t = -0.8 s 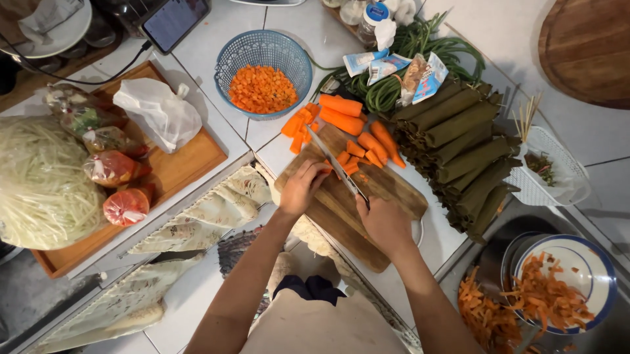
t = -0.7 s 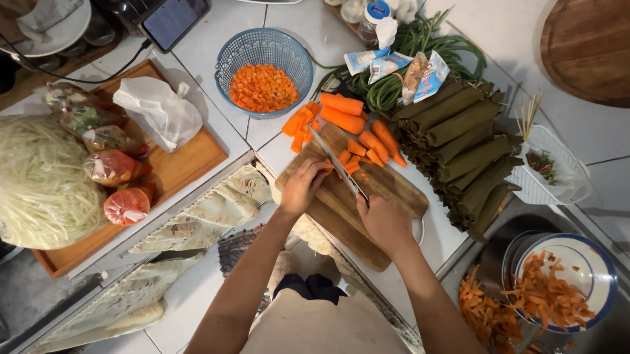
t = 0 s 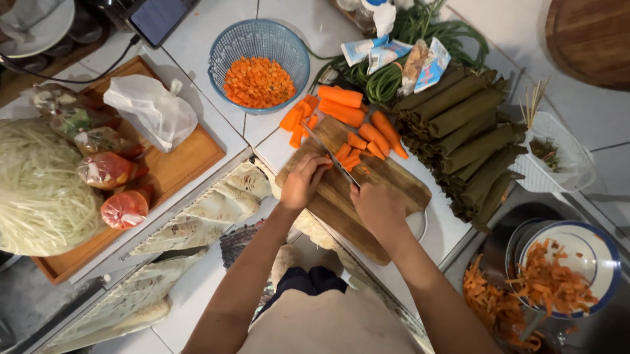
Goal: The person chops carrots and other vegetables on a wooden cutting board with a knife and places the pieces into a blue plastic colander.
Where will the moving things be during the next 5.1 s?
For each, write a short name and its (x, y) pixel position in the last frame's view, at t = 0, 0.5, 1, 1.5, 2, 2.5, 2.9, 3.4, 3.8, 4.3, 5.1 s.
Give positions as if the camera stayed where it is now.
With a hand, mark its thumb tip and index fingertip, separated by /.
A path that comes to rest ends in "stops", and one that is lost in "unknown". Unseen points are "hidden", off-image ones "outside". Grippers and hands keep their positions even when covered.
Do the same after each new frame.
kitchen knife with dark handle: (340, 167) (331, 163) (328, 162) (340, 161) stops
right hand: (351, 186)/(365, 201) (340, 183)/(352, 196) (335, 182)/(347, 194) (355, 184)/(365, 198) (357, 187)/(370, 203) (354, 184)/(368, 199) (351, 181)/(366, 196) (352, 179)/(366, 195) (346, 180)/(361, 191) (351, 180)/(364, 199) (347, 176)/(358, 201)

